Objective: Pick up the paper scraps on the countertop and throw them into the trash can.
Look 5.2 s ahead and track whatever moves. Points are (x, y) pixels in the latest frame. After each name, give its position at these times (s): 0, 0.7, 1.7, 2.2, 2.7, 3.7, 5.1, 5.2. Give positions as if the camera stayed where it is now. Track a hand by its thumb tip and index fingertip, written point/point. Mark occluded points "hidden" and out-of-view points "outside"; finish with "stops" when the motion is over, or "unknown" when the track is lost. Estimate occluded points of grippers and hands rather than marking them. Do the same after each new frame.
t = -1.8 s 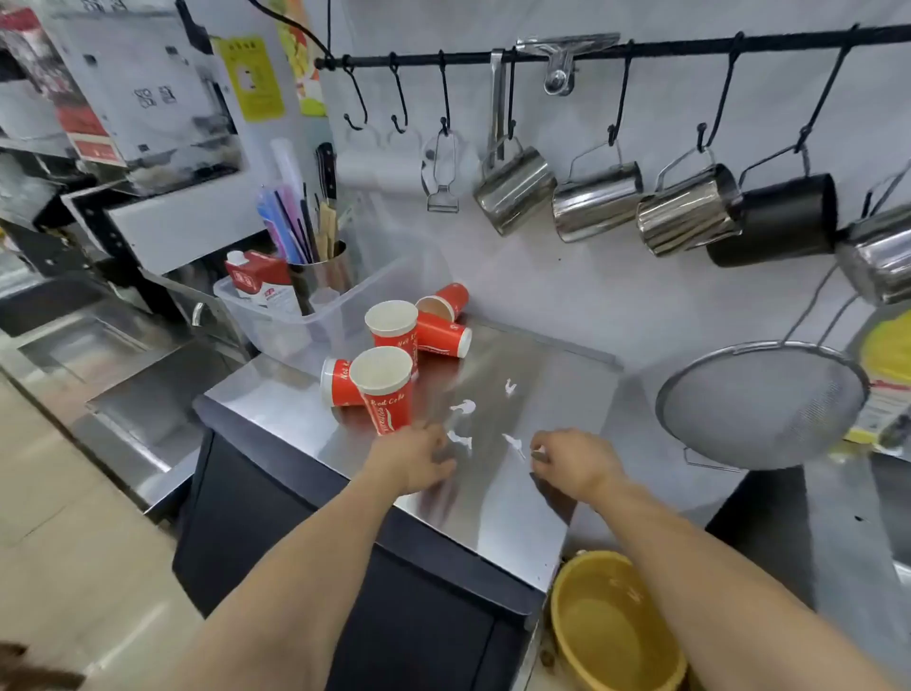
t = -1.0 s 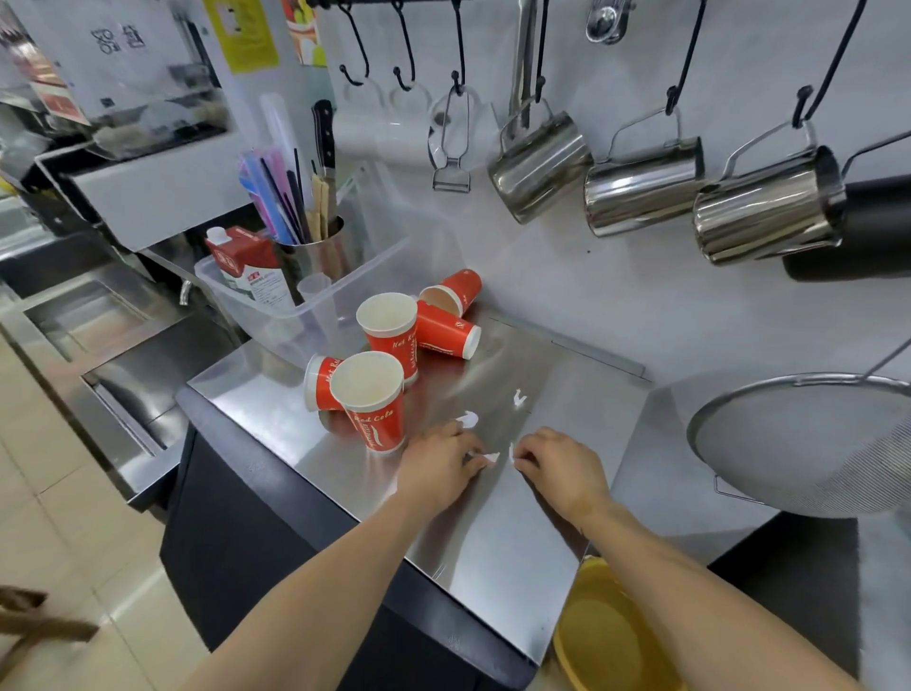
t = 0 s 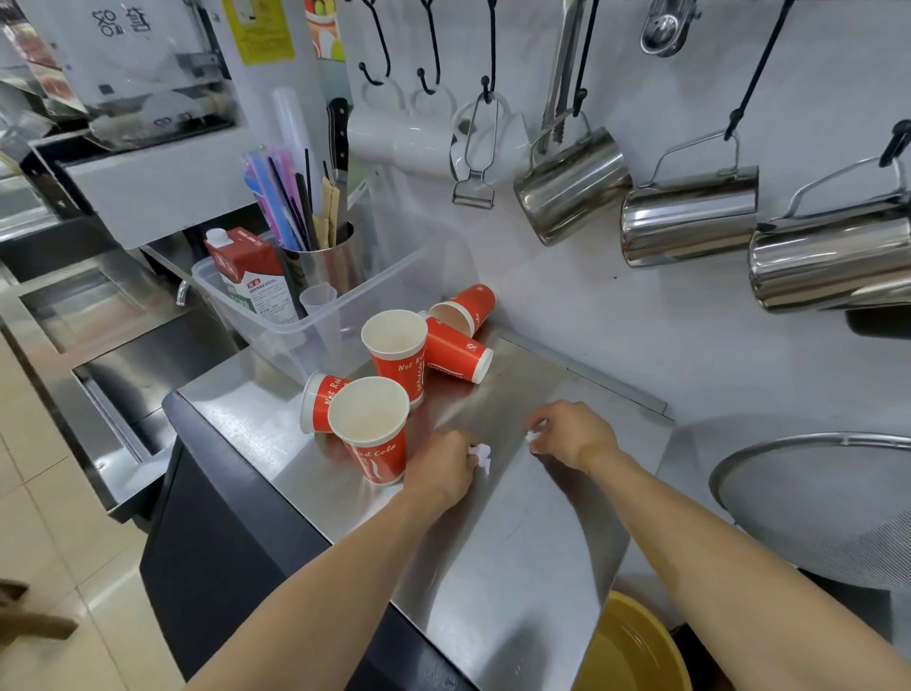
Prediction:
white paper scrap: (481, 456) (479, 469) (552, 682) outside outside hidden hidden hidden
white paper scrap: (532, 435) (539, 477) outside outside hidden hidden hidden hidden
left hand: (468, 449)/(479, 453) (469, 464)/(468, 475) outside outside outside unknown
right hand: (535, 443)/(527, 429) (542, 483)/(537, 483) outside outside unknown

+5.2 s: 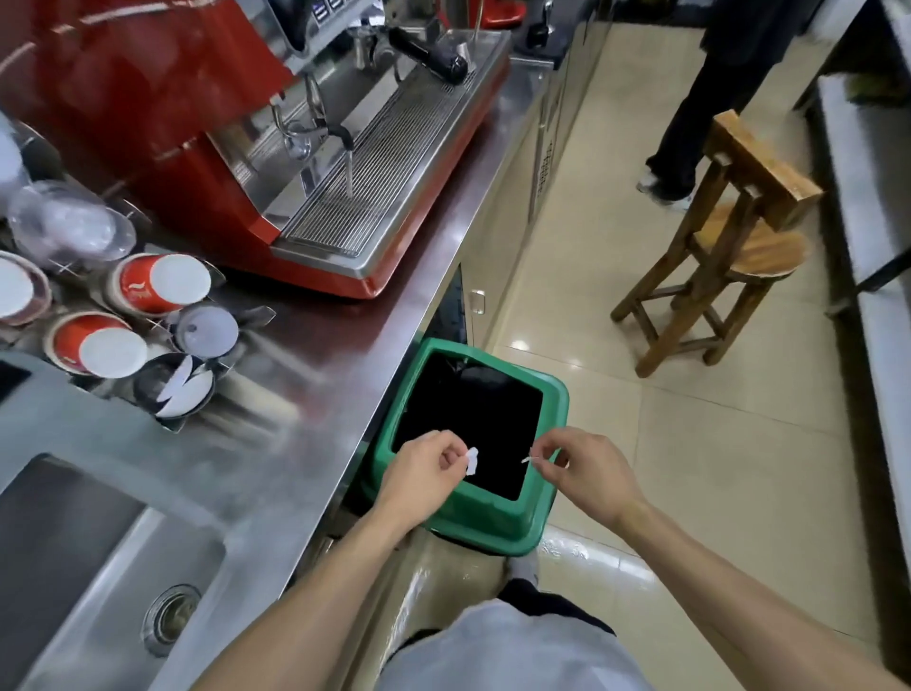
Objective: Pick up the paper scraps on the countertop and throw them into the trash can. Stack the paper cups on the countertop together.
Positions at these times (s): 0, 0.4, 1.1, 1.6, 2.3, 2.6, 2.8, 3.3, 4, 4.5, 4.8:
white paper scrap: (471, 460) (476, 434) (463, 439) (458, 443) hidden hidden hidden hidden hidden hidden hidden
white paper scrap: (527, 459) (531, 435) (490, 442) (483, 442) hidden hidden hidden hidden hidden hidden hidden
left hand: (463, 459)/(464, 465) (468, 435)/(468, 439) (452, 435)/(459, 437) (451, 440)/(453, 436) (453, 411)/(448, 405) (445, 389)/(435, 386) (421, 391)/(406, 386) (322, 485)/(290, 472) outside outside unknown
right hand: (536, 460)/(534, 461) (538, 434)/(536, 435) (501, 437)/(494, 439) (492, 440)/(490, 429) (485, 418)/(485, 408) (492, 385)/(495, 376) (487, 371)/(491, 360) (425, 376)/(415, 359) (256, 687)/(231, 668) outside outside

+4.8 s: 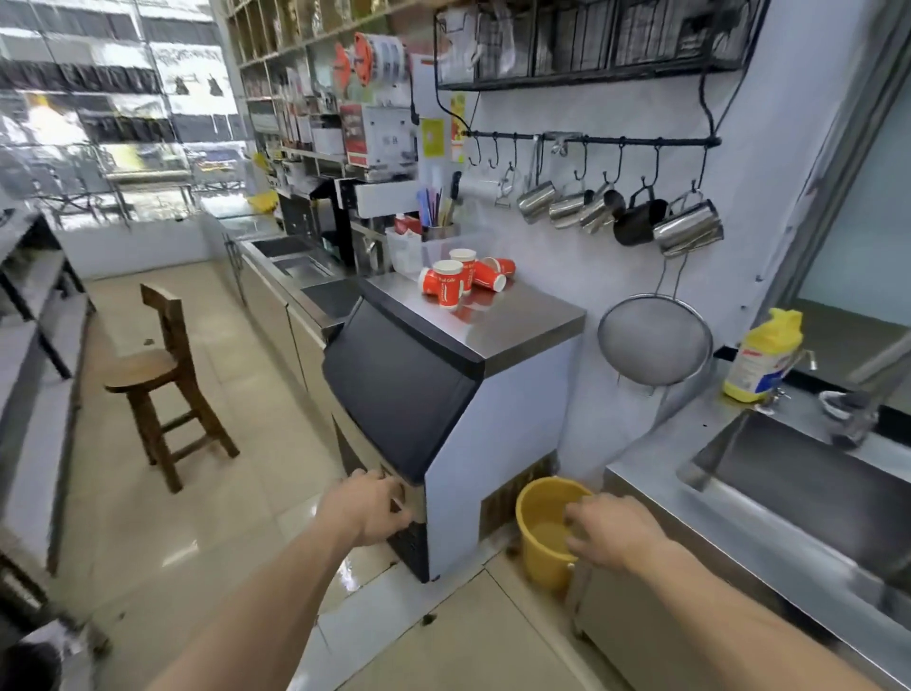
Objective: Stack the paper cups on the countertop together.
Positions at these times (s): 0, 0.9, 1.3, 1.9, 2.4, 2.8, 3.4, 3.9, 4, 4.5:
red paper cup: (448, 284) (448, 284) (448, 284) (448, 284) (448, 284) (448, 284) (448, 284) (448, 280) (452, 282) (467, 283)
left hand: (409, 508)/(392, 498) (379, 383)/(362, 386) (377, 354)/(363, 358) (362, 310)/(358, 312) (390, 298)/(390, 299) (411, 286)/(412, 280) (421, 288)/(429, 265) (423, 293)/(433, 271) (423, 295)/(433, 273) (420, 274)/(422, 262)
right hand: (567, 534)/(569, 522) (486, 363)/(486, 359) (470, 339)/(472, 338) (441, 308)/(445, 307) (453, 302)/(461, 301) (465, 293)/(474, 287) (441, 289)/(463, 273) (433, 286)/(453, 268) (436, 287)/(457, 271) (455, 292)/(473, 269)

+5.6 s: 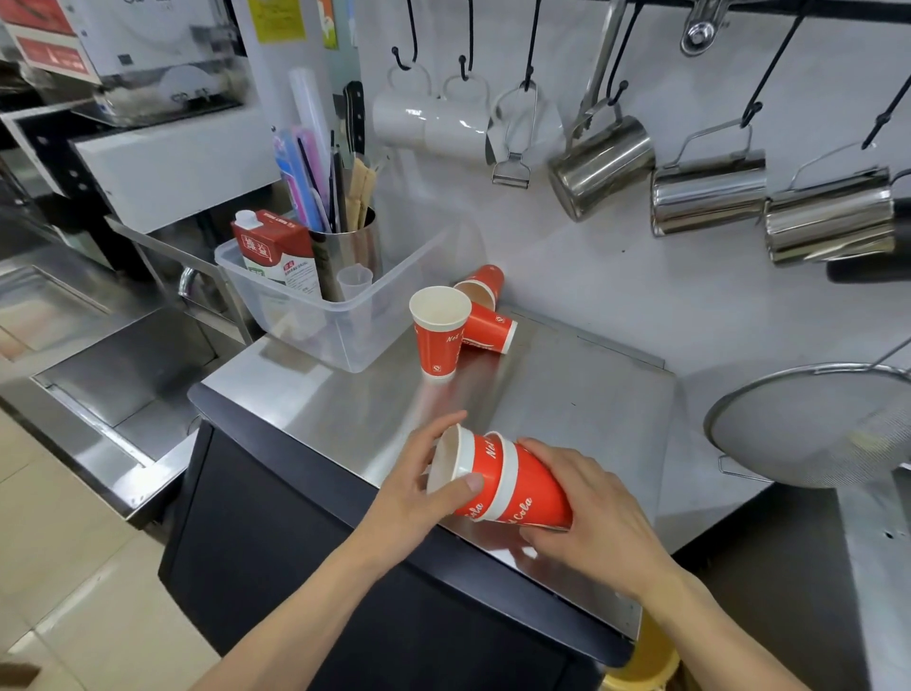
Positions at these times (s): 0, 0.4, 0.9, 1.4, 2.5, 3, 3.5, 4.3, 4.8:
red paper cup: (532, 489) (525, 483) (568, 449) (589, 450) (547, 468) (549, 446) (593, 445) (573, 451) (553, 468)
red paper cup: (470, 473) (480, 467) (536, 433) (557, 430) (528, 455) hidden hidden hidden hidden
red paper cup: (440, 332) (440, 332) (445, 334) (443, 331) (502, 444) (512, 427) (561, 426) (538, 432) (522, 449)
red paper cup: (488, 329) (488, 329) (488, 329) (488, 329) (488, 329) (488, 329) (475, 324) (455, 368) (483, 435)
left hand: (481, 478)/(464, 415) (514, 496)/(500, 424) (476, 331)/(456, 277) (459, 328)/(455, 282) (526, 450)/(520, 396) (525, 405)/(521, 373) (453, 313)/(427, 308) (417, 344)/(420, 343) (481, 439)/(466, 379)
right hand: (516, 538)/(523, 440) (498, 527)/(505, 429) (542, 490)/(565, 403) (561, 487)/(588, 404) (516, 505)/(532, 409) (522, 480)/(539, 391) (571, 477)/(591, 394) (542, 490)/(566, 401) (519, 510)/(540, 413)

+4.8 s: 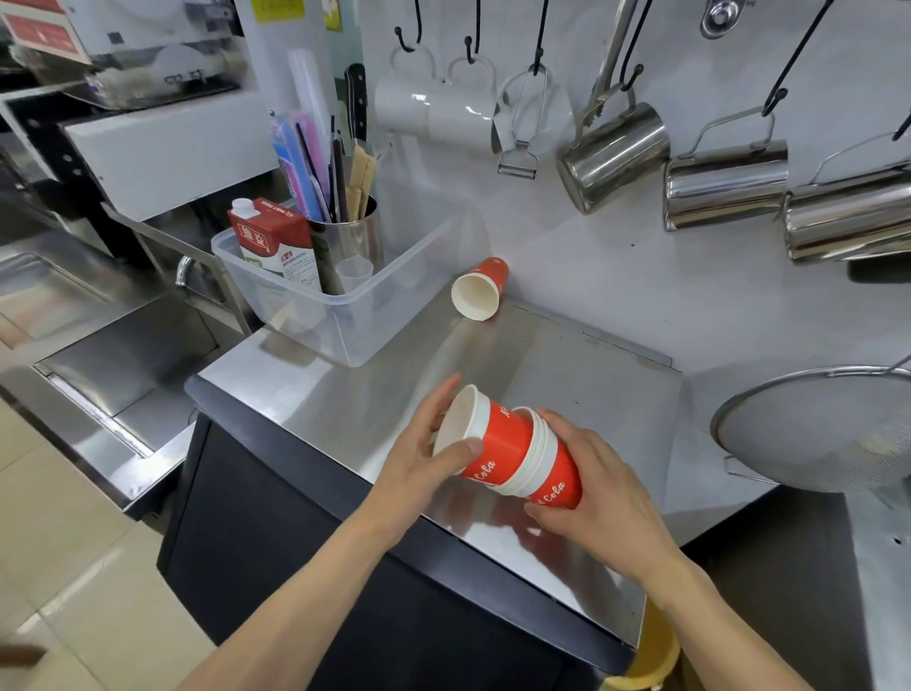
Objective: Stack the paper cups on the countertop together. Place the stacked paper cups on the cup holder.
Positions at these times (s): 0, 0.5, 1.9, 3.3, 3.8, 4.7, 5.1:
red paper cup: (555, 472) (544, 466) (632, 453) (521, 481) (468, 504) outside outside
red paper cup: (484, 436) (495, 443) (596, 408) (476, 460) hidden hidden hidden
red paper cup: (481, 288) (481, 288) (489, 280) (432, 454) (390, 494) (683, 613) outside
left hand: (481, 441)/(467, 379) (523, 465)/(505, 394) (510, 300)/(458, 274) (421, 438)/(416, 388) (423, 495)/(425, 424) (655, 690)/(642, 576) outside
right hand: (519, 514)/(543, 414) (511, 501)/(530, 406) (599, 484)/(634, 402) (494, 521)/(507, 416) (444, 541)/(451, 435) outside/(709, 603) outside

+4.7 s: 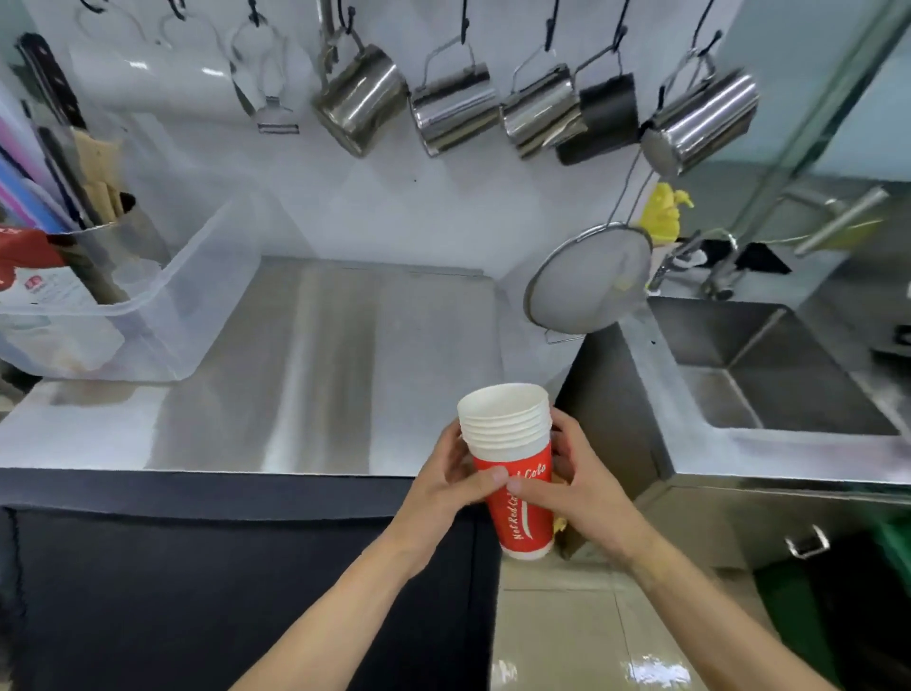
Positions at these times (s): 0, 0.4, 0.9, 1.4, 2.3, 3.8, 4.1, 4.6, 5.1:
red paper cup: (518, 496) (759, 582) outside outside outside outside outside outside outside
red paper cup: (504, 405) (765, 479) outside outside outside outside outside outside outside
left hand: (518, 479)/(495, 420) (780, 571)/(737, 487) outside outside outside outside outside outside outside
right hand: (512, 485)/(537, 410) (787, 568)/(793, 496) outside outside outside outside outside outside outside

